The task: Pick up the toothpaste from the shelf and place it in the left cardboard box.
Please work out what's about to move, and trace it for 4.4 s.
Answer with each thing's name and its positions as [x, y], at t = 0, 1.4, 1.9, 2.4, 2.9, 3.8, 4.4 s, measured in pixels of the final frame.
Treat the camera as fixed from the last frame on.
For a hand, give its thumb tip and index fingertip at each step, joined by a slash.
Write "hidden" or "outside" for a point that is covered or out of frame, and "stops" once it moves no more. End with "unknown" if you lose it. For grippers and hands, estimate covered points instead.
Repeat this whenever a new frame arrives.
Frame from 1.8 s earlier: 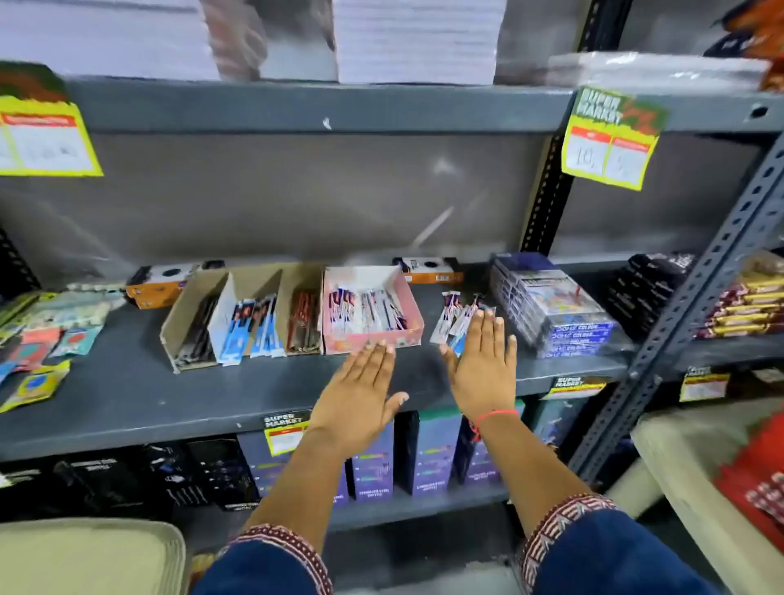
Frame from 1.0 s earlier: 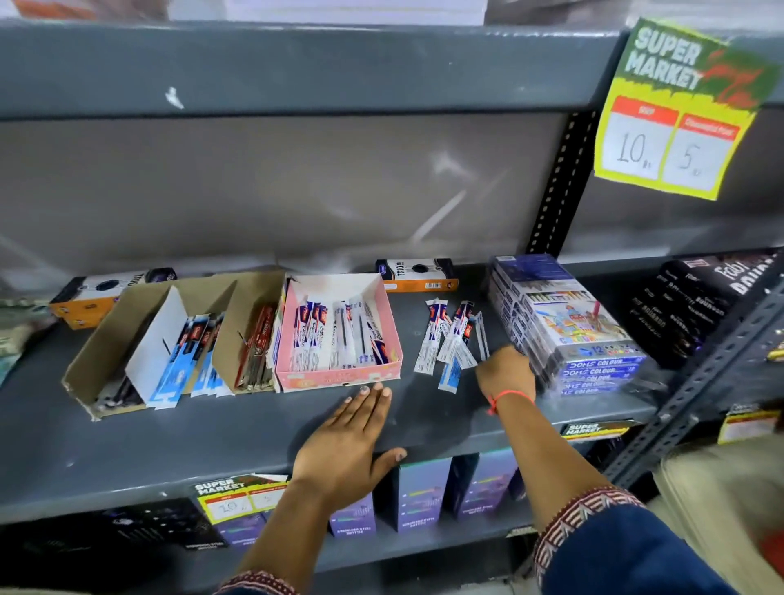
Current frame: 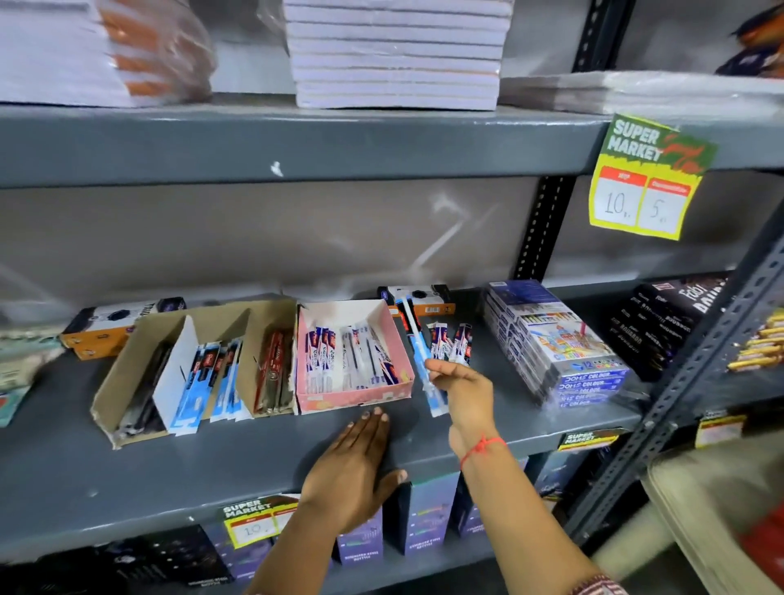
blue toothpaste packet: [418, 346] [196, 370] [207, 363] [213, 380] stops
blue toothpaste packet: [437, 393] [437, 393] [437, 393] [437, 393] [437, 393] [477, 359] [406, 383]
left hand: [404, 464]/[384, 405] [244, 502]/[222, 455] [234, 486]/[219, 448] [342, 473]/[333, 461] [419, 451]/[414, 406] [418, 450]/[411, 404] [408, 457]/[397, 405]
right hand: [434, 385]/[422, 365] [213, 377]/[213, 377] [208, 389]/[217, 384] [330, 326]/[323, 312] [457, 390]/[482, 375] [472, 384]/[475, 382] [400, 433]/[403, 426]

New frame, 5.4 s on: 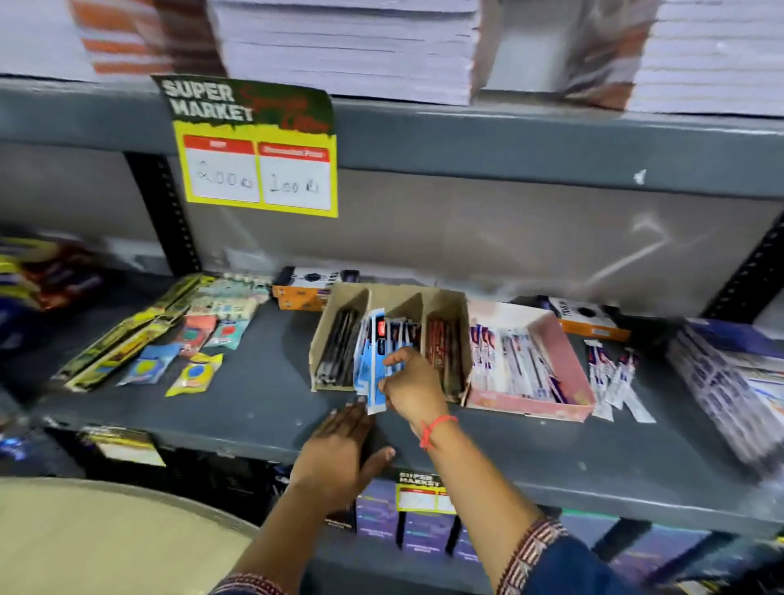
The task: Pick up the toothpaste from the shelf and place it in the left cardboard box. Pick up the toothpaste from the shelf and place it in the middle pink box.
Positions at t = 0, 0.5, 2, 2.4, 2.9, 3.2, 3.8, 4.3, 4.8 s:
white and purple toothpaste packet: [620, 378] [620, 378] [620, 378] [632, 371] [647, 362] [632, 383] [624, 406] [589, 370] [504, 352]
left hand: [389, 451]/[368, 417] [389, 448]/[369, 403] [568, 494]/[557, 424] stops
right hand: [386, 386]/[381, 369] [393, 359]/[390, 354] [643, 400]/[646, 399] [625, 394]/[627, 395] [643, 385]/[639, 386] [622, 424]/[636, 417] [594, 458]/[612, 457] [570, 417]/[582, 402] [519, 371]/[508, 374]

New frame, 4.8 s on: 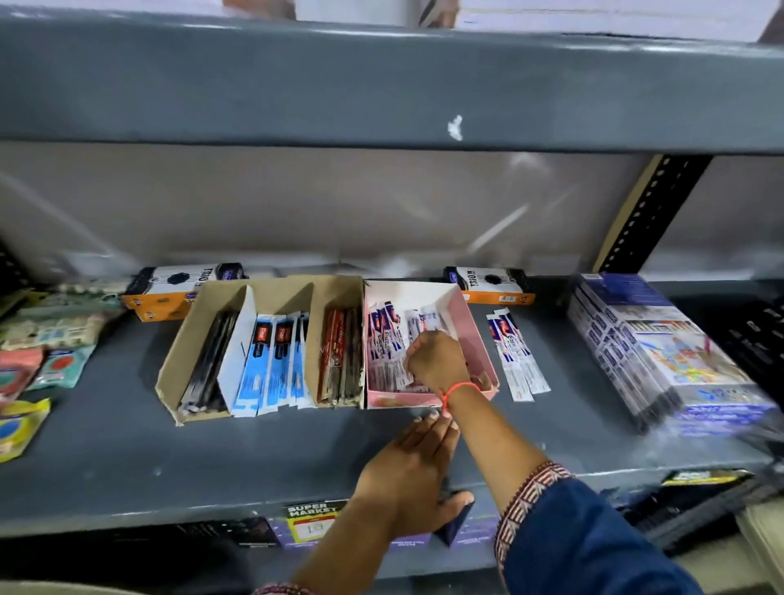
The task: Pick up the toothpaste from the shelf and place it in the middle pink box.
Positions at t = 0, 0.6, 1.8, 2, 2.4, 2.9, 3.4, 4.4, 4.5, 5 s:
white and purple toothpaste packet: [523, 351] [523, 348] [501, 349] [495, 350] [424, 345] [393, 347] stops
white and purple toothpaste packet: [508, 358] [508, 358] [508, 358] [508, 358] [508, 358] [508, 358] [505, 354] [549, 343] [544, 343] [457, 330]
left hand: [474, 486]/[458, 410] [476, 488]/[465, 410] [494, 483]/[477, 404] [494, 485]/[476, 404] [490, 478]/[474, 404] [480, 479]/[474, 420] [498, 482]/[478, 403] [499, 486]/[478, 405] [498, 485]/[477, 405] [494, 480]/[475, 402]
right hand: [422, 358]/[412, 361] [532, 371]/[545, 366] [504, 410]/[518, 412] [498, 411]/[513, 407] [443, 369]/[437, 362] [415, 365]/[412, 364] [520, 383]/[531, 376] [528, 396]/[546, 392] [524, 398]/[538, 394] [454, 374]/[459, 357]

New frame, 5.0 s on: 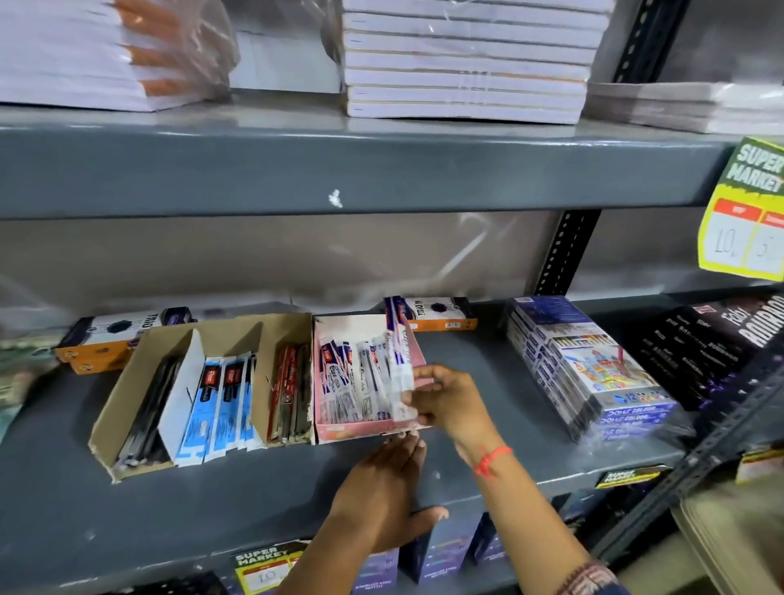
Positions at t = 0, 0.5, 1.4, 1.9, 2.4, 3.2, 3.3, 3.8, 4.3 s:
white and purple toothpaste packet: [399, 358] [366, 366] [366, 374] stops
left hand: [444, 502]/[424, 427] [434, 499]/[428, 434] [443, 528]/[420, 472] [444, 545]/[421, 485] [439, 502]/[425, 431] [451, 541]/[426, 475] [452, 538]/[427, 470] [449, 530]/[424, 464] [456, 539]/[427, 472]
right hand: [399, 401]/[403, 384] [367, 389]/[360, 391] [390, 379]/[390, 351] [398, 368]/[394, 363] [397, 370]/[396, 364] [408, 372]/[404, 374] [407, 374]/[406, 368] [410, 356]/[408, 351] [409, 341]/[388, 341]

